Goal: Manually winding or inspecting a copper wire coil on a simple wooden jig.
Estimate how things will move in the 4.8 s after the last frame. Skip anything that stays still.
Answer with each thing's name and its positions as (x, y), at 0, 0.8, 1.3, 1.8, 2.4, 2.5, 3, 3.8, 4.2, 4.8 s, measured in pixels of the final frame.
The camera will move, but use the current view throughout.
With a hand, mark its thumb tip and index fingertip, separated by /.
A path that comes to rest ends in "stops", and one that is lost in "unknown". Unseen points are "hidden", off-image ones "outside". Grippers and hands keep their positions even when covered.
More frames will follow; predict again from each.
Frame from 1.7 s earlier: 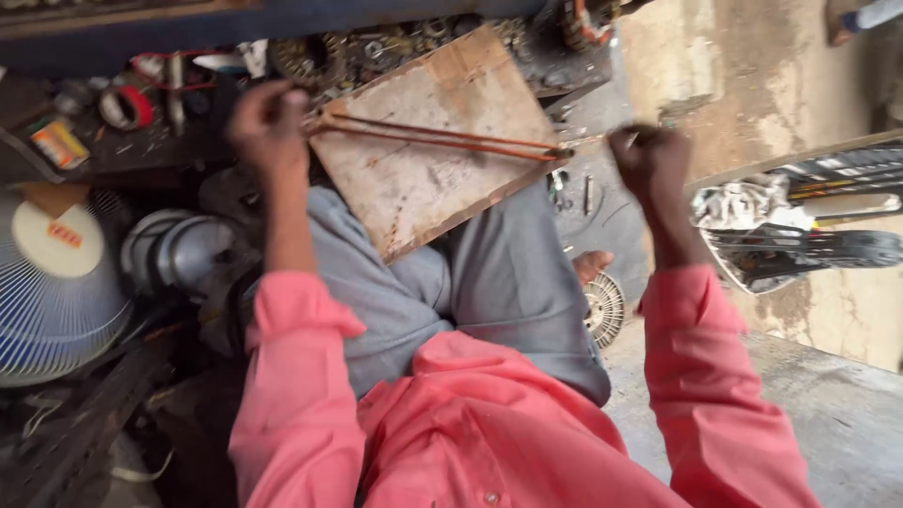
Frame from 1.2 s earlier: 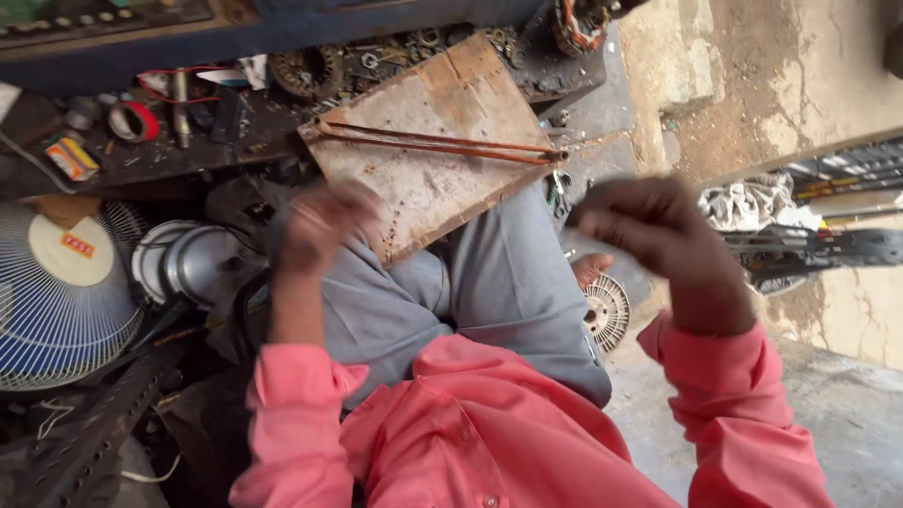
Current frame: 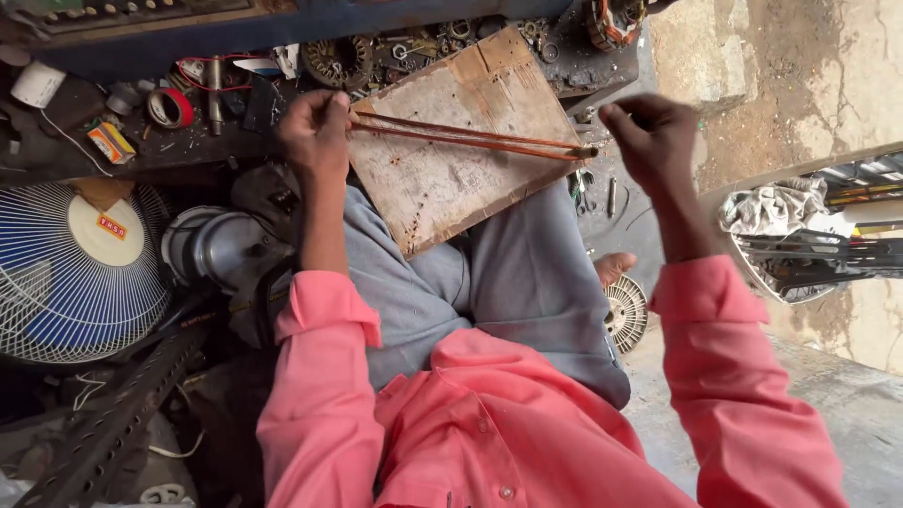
left hand: (346, 102)/(343, 104) (479, 232)/(485, 211) (343, 106)/(339, 106) (473, 274)/(488, 258) (338, 119)/(336, 118) (418, 173)/(414, 173) (327, 112)/(324, 111) (354, 169)/(351, 165) (321, 107)/(317, 103) (333, 150)/(334, 154)
right hand: (607, 116)/(609, 117) (541, 311)/(529, 302) (605, 119)/(607, 120) (552, 303)/(541, 293) (619, 197)/(615, 190) (572, 250)/(562, 240) (602, 141)/(601, 141) (605, 193)/(600, 197) (619, 155)/(617, 150) (594, 169)/(594, 171)

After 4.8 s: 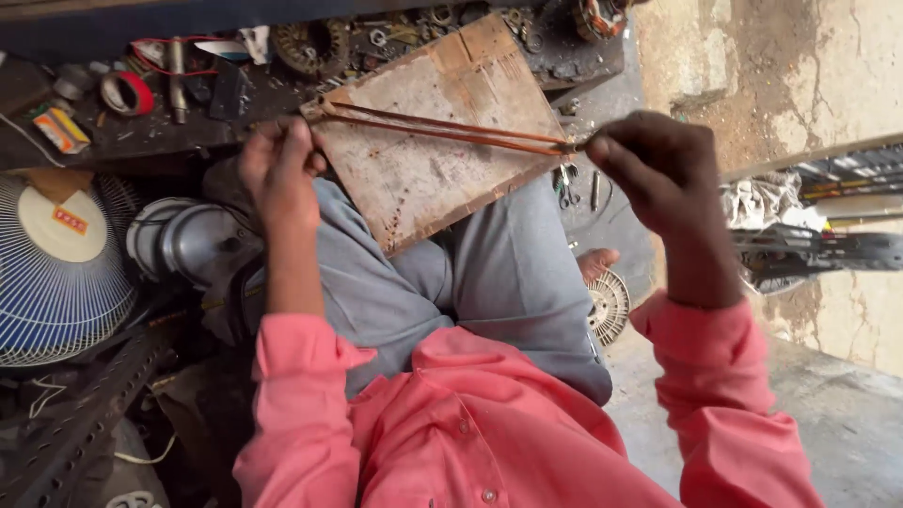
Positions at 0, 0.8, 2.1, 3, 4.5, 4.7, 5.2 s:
thin copper wire: (446, 130) (443, 130) (436, 134) (469, 135) (443, 132) stops
left hand: (311, 133)/(313, 137) (378, 228)/(381, 222) (306, 95)/(303, 91) (368, 131)/(335, 97) (325, 145)/(321, 140) (313, 93)/(308, 94) (471, 241)/(484, 237)
right hand: (590, 155)/(589, 157) (586, 253)/(579, 255) (574, 123)/(575, 121) (533, 244)/(534, 237) (579, 163)/(575, 167) (580, 104)/(582, 108) (500, 301)/(497, 289)

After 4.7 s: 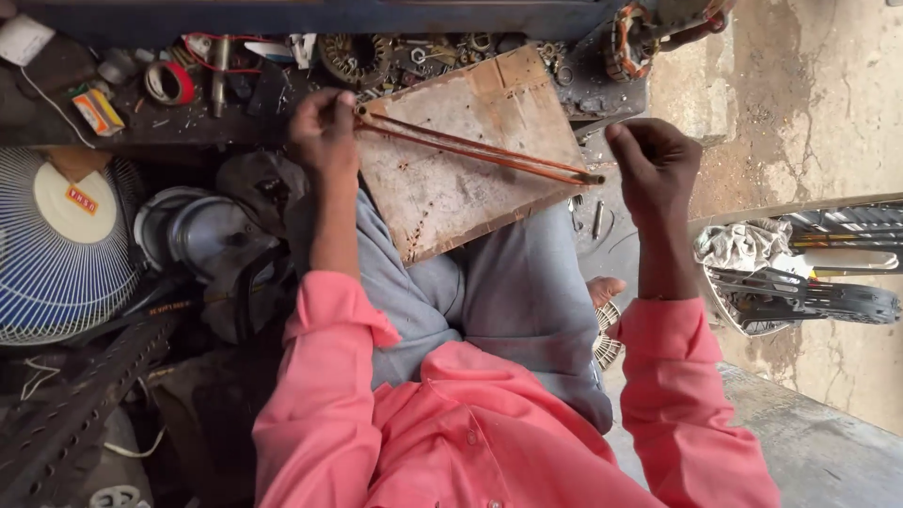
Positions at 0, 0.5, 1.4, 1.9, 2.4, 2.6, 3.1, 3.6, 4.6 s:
left hand: (351, 97)/(346, 97) (496, 256)/(507, 253) (357, 95)/(351, 87) (486, 230)/(501, 210) (349, 95)/(342, 95) (344, 97)/(338, 96) (396, 215)/(394, 208) (345, 108)/(340, 108) (343, 104)/(340, 101)
right hand: (612, 135)/(613, 139) (518, 317)/(515, 305) (622, 124)/(622, 129) (544, 327)/(531, 309) (628, 145)/(630, 149) (642, 196)/(648, 198) (607, 298)/(600, 299) (619, 217)/(624, 216) (627, 191)/(632, 191)

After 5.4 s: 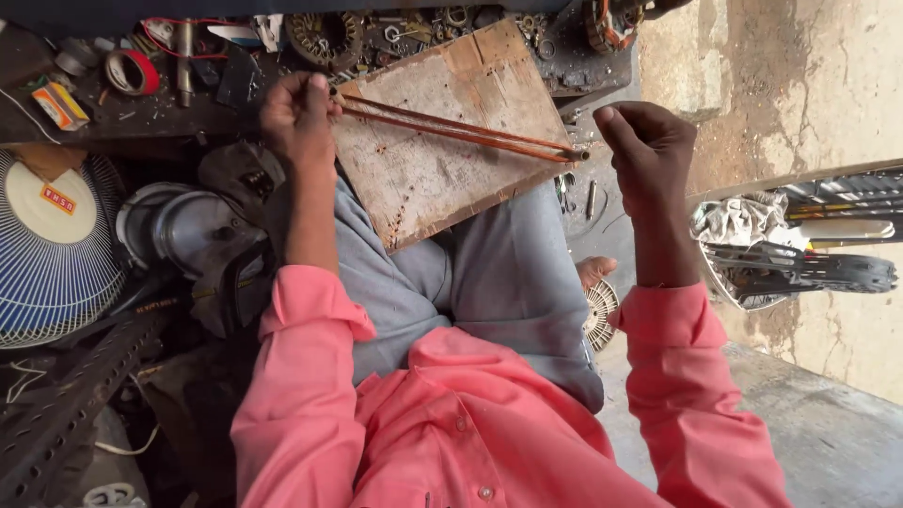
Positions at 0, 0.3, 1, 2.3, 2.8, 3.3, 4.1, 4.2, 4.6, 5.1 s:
left hand: (322, 79)/(321, 81) (323, 76)/(318, 76) (326, 95)/(324, 93) (331, 91)/(329, 87) (361, 172)/(359, 167) (332, 95)/(329, 92) (324, 81)/(320, 79) (323, 86)/(319, 81) (498, 293)/(515, 277) (324, 80)/(320, 80)
right hand: (605, 115)/(603, 117) (610, 144)/(612, 145) (604, 139)/(600, 138) (612, 175)/(613, 171) (597, 224)/(586, 220) (599, 171)/(603, 169) (605, 107)/(610, 109) (613, 136)/(623, 136) (539, 310)/(529, 303) (604, 105)/(607, 105)

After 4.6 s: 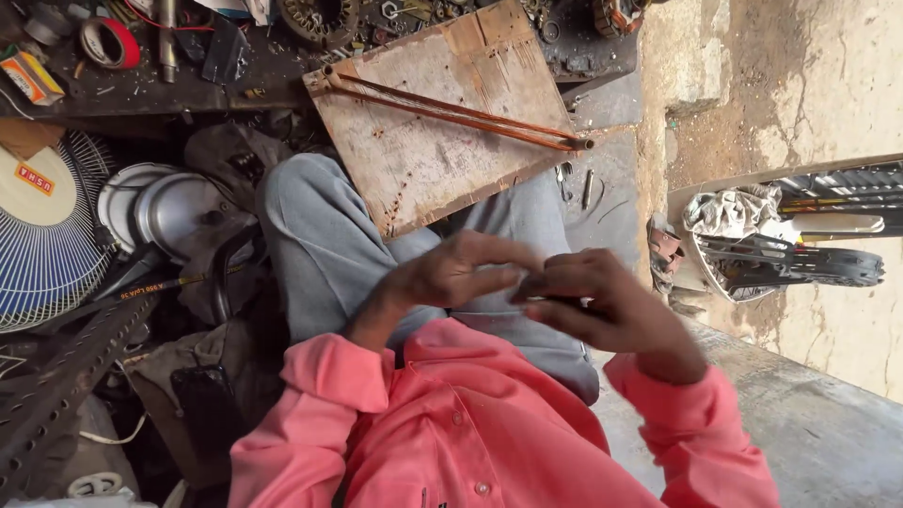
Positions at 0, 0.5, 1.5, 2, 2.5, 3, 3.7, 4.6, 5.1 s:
left hand: (500, 279)/(518, 263) (318, 53)/(314, 53) (319, 57)/(316, 56) (486, 263)/(493, 256) (321, 55)/(316, 52) (468, 272)/(486, 258) (371, 113)/(370, 112) (290, 100)/(287, 103) (316, 152)/(311, 147)
right hand: (544, 297)/(533, 289) (612, 84)/(615, 84) (606, 94)/(607, 96) (547, 313)/(535, 302) (616, 114)/(619, 113) (548, 303)/(536, 292) (589, 216)/(589, 209) (667, 137)/(668, 139) (675, 151)/(666, 153)

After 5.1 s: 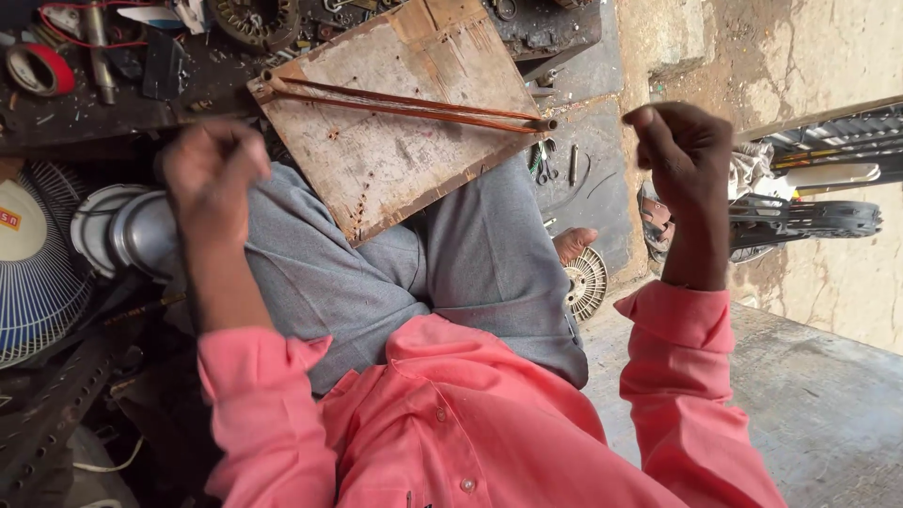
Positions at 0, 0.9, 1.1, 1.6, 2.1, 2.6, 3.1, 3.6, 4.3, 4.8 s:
left hand: (264, 154)/(258, 150) (449, 252)/(461, 219) (473, 229)/(489, 207) (397, 209)/(401, 198) (398, 204)/(402, 194) (421, 205)/(431, 191) (261, 103)/(260, 101) (266, 59)/(255, 56) (239, 90)/(236, 88) (389, 174)/(386, 160)
right hand: (642, 115)/(634, 119) (528, 222)/(521, 211) (581, 186)/(574, 178) (603, 159)/(620, 125) (562, 99)/(562, 104) (520, 230)/(512, 212) (558, 120)/(560, 119) (579, 158)/(587, 157) (543, 131)/(544, 132) (514, 249)/(502, 234)

